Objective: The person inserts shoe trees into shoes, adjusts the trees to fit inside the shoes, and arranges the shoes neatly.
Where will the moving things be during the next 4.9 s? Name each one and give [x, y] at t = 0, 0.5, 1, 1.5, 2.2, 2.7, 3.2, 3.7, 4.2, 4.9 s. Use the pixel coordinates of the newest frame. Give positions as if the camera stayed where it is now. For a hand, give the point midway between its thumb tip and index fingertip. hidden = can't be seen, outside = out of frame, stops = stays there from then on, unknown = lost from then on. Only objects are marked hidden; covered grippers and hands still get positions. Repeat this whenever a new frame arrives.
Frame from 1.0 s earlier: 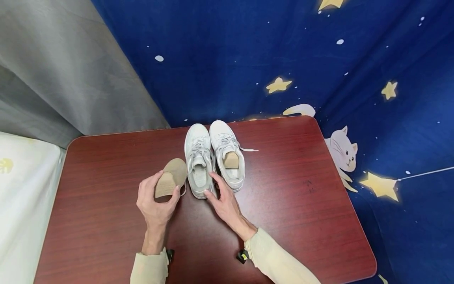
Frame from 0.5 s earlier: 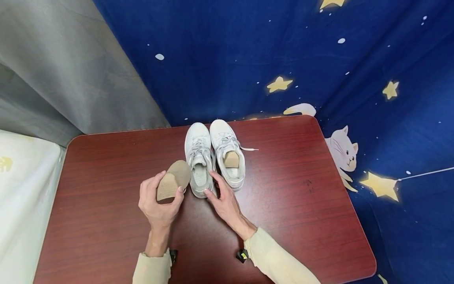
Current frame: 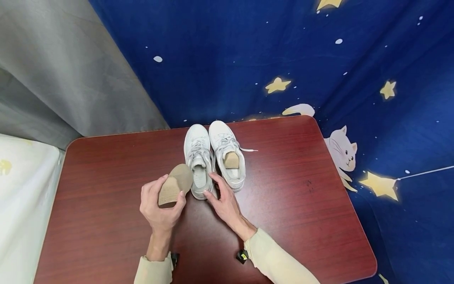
tan cardboard shoe tree: [176, 184] [180, 186] [186, 187] [189, 188] [195, 187] [195, 187] [196, 186] [197, 184] [198, 183] [200, 181]
left hand: [168, 184] [172, 187] [178, 188] [181, 188] [189, 187] [190, 185] [191, 184] [193, 182] [195, 179] [197, 181]

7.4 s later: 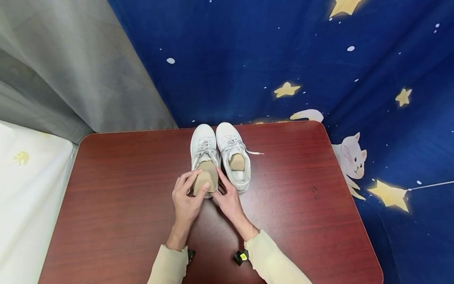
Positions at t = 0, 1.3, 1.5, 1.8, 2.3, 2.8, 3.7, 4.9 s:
tan cardboard shoe tree: [206, 177] [205, 177] [206, 177] [206, 176] [205, 172] [206, 171] stops
left hand: [201, 177] [199, 177] [200, 176] [200, 175] [200, 171] [200, 169] [197, 168] [196, 168]

